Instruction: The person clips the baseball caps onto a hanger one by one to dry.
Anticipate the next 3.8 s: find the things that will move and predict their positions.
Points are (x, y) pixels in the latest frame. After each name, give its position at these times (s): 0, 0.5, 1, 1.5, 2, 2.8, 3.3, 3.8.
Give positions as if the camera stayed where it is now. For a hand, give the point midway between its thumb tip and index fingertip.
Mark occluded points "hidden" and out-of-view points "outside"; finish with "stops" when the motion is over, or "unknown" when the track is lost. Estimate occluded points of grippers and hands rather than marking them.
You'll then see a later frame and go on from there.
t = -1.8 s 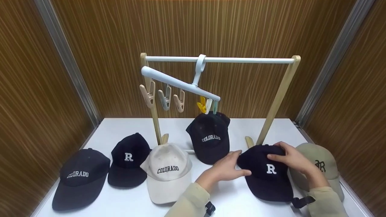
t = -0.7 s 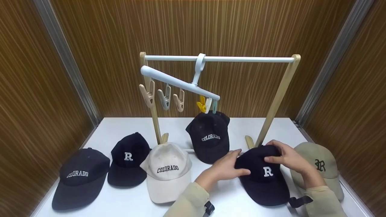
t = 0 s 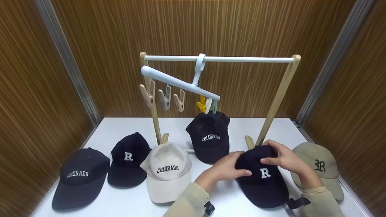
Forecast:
navy cap with white R: (262, 175) (258, 175) (252, 174) (248, 176) (242, 178) (232, 178) (227, 177) (224, 176)
left hand: (251, 161) (251, 164) (248, 164) (245, 164) (238, 164) (228, 163) (224, 162) (220, 161)
right hand: (263, 154) (260, 153) (258, 154) (258, 156) (257, 157) (249, 158) (244, 157) (240, 156)

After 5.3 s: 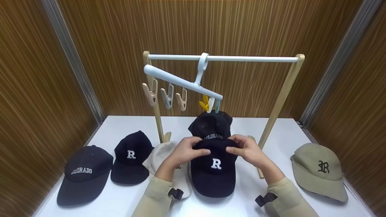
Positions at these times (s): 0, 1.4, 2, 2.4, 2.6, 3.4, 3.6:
navy cap with white R: (214, 167) (206, 155) (204, 154) stops
left hand: (212, 148) (203, 132) stops
right hand: (229, 146) (221, 132) (217, 114) (215, 106) (214, 105) (212, 100) (212, 100)

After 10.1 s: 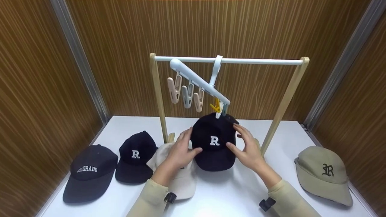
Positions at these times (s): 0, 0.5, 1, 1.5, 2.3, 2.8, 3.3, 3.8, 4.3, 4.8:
left hand: (200, 135) (199, 139) (200, 146) (205, 153) (237, 161) (251, 170) (261, 173) (269, 175) (274, 176) (276, 178)
right hand: (233, 133) (244, 141) (260, 144) (270, 147) (296, 143) (306, 142) (315, 144) (323, 146) (328, 148) (332, 150)

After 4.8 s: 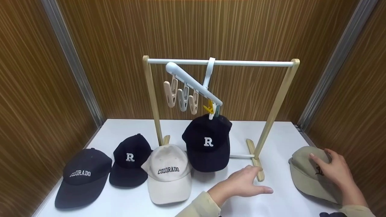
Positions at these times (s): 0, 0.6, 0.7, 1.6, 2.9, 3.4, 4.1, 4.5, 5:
khaki cap with gothic letter: (315, 174) (316, 174) (316, 174) (314, 174) (303, 176) (298, 177) (291, 179) (291, 178) (288, 178)
left hand: (270, 178) (273, 179) (273, 179) (268, 181) (264, 177) (263, 175) (261, 171) (262, 170) (261, 167)
right hand: (324, 150) (327, 152) (328, 152) (327, 153) (314, 154) (307, 155) (295, 157) stops

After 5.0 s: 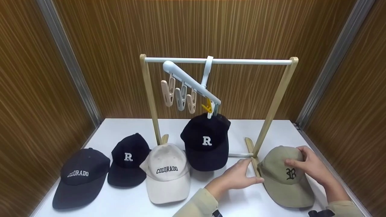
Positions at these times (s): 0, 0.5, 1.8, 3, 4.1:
khaki cap with gothic letter: (286, 176) (282, 176) (268, 179) (259, 179) (253, 176)
left hand: (260, 166) (259, 164) (258, 165) (252, 162) (248, 157)
right hand: (292, 154) (287, 154) (272, 156) (265, 155) (261, 152)

